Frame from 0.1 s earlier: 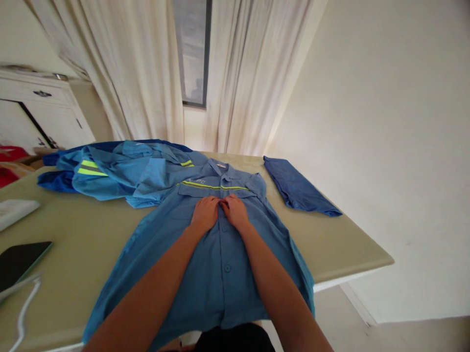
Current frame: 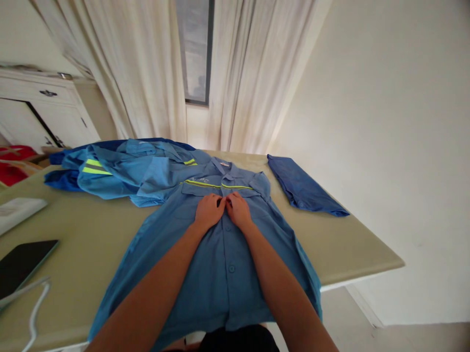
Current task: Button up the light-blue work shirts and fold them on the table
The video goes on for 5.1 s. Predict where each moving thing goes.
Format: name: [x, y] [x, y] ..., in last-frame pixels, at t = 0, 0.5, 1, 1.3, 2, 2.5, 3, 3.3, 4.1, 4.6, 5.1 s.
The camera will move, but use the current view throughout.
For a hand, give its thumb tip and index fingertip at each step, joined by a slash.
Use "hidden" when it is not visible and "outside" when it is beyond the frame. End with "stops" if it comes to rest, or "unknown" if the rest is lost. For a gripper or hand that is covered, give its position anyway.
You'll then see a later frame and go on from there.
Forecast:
left hand: [222, 198]/[222, 201] [220, 197]/[224, 196] [219, 199]/[223, 196] [229, 210]/[227, 196] [234, 209]/[228, 217] [235, 230]/[230, 232] [243, 239]/[226, 242] [243, 233]/[232, 243] [244, 232]/[230, 239] [242, 226]/[234, 234] [231, 221]/[231, 220]
right hand: [226, 199]/[223, 201] [224, 200]/[223, 202] [235, 192]/[236, 195] [232, 199]/[231, 202] [233, 217]/[234, 220] [243, 211]/[242, 209] [231, 261]/[230, 265] [232, 259]/[232, 265] [230, 251]/[237, 258] [226, 260]/[239, 257] [240, 276]/[240, 279]

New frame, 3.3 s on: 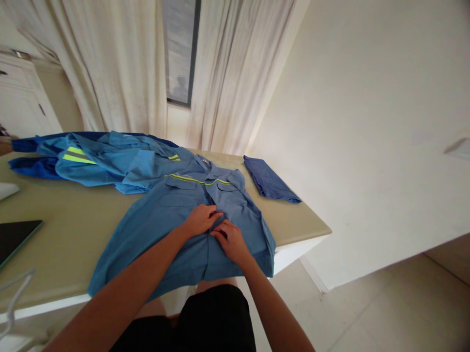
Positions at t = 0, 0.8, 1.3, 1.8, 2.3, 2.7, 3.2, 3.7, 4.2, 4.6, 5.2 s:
left hand: [222, 213]/[213, 221] [222, 211]/[211, 218] [221, 206]/[214, 214] [212, 206]/[212, 206] [214, 213]/[213, 205] [216, 226]/[213, 216] [204, 182]/[204, 180] [204, 176]/[203, 180] [203, 174]/[204, 177] stops
right hand: [212, 232]/[212, 236] [211, 227]/[217, 232] [207, 234]/[218, 231] [218, 244]/[218, 246] [213, 201]/[214, 202] [204, 188]/[210, 182] [211, 188]/[209, 182] [215, 186]/[214, 182] [207, 187]/[206, 179] [218, 170]/[220, 169] [216, 172]/[216, 170]

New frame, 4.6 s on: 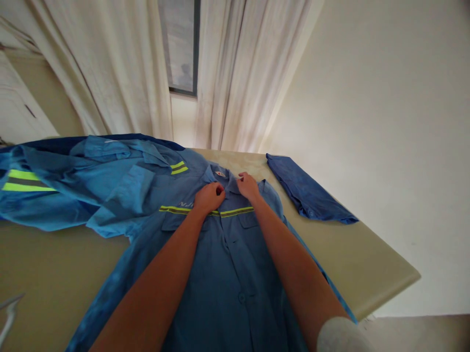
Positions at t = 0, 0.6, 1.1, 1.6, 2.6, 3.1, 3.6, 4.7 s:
right hand: [238, 179]/[239, 176] [235, 181]/[235, 179] [226, 184]/[229, 185] [229, 178]/[231, 173] [225, 181]/[231, 179] [228, 179]/[230, 178] [221, 186]/[227, 186] [229, 179]/[228, 175]

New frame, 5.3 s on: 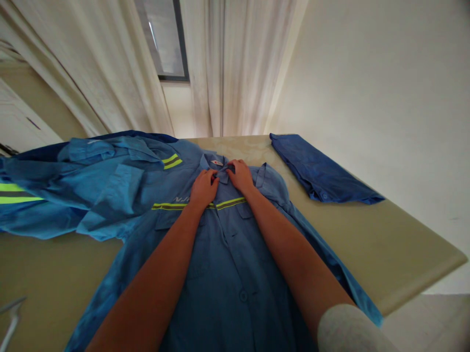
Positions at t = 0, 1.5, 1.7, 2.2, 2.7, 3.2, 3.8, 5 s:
light-blue work shirt with yellow chest stripe: [226, 254] [218, 251] [217, 251] [220, 251] [224, 266] [229, 271] [225, 258] [230, 262]
left hand: [217, 178]/[218, 173] [207, 158]/[199, 162] [210, 162]/[203, 163] [202, 176]/[207, 171] [207, 204]/[214, 192] [216, 226]/[217, 210] [213, 213]/[216, 202] [223, 216]/[225, 215]
right hand: [227, 170]/[227, 165] [216, 178]/[219, 173] [222, 178]/[218, 166] [229, 170]/[227, 165] [230, 197]/[225, 186] [225, 233]/[232, 220] [219, 215]/[223, 207] [231, 215]/[230, 214]

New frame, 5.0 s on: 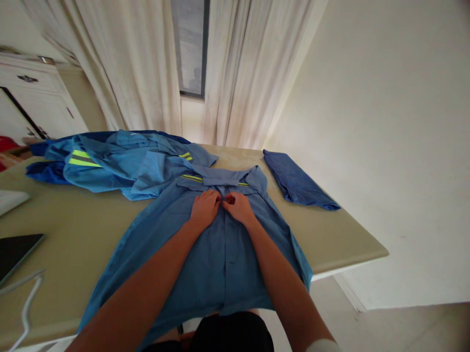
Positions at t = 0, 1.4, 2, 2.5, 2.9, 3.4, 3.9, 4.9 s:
left hand: [218, 201]/[220, 201] [217, 198]/[221, 197] [218, 197]/[221, 198] [218, 196]/[221, 196] [219, 197]/[222, 197] [220, 196]/[223, 195] [218, 197]/[220, 191] [222, 200]/[224, 198]

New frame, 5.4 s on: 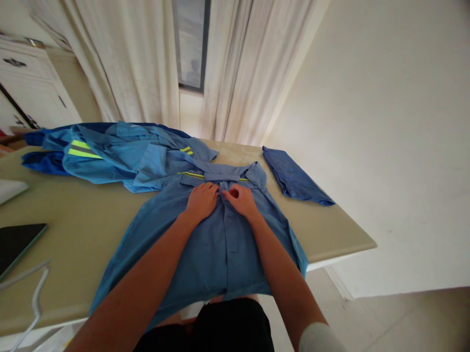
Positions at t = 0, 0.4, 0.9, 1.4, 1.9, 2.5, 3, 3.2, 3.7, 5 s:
light-blue work shirt with yellow chest stripe: [219, 227] [218, 229] [219, 228] [220, 229] [221, 230] [220, 231] [221, 230] [221, 229] [220, 229] [220, 211]
left hand: [216, 194]/[219, 191] [219, 197]/[220, 188] [227, 223]/[228, 221] [227, 220]/[228, 221] [230, 221]/[231, 224] [227, 217]/[229, 219] [229, 219]/[228, 210] [229, 221]/[233, 215] [228, 220]/[227, 221] [217, 193]/[217, 185]
right hand: [223, 195]/[229, 199] [227, 216]/[230, 210] [238, 209]/[234, 205] [235, 221]/[234, 220] [235, 224]/[232, 220] [234, 220]/[231, 218] [232, 220]/[231, 220] [233, 219]/[233, 220] [236, 218]/[231, 218] [240, 187]/[235, 181]

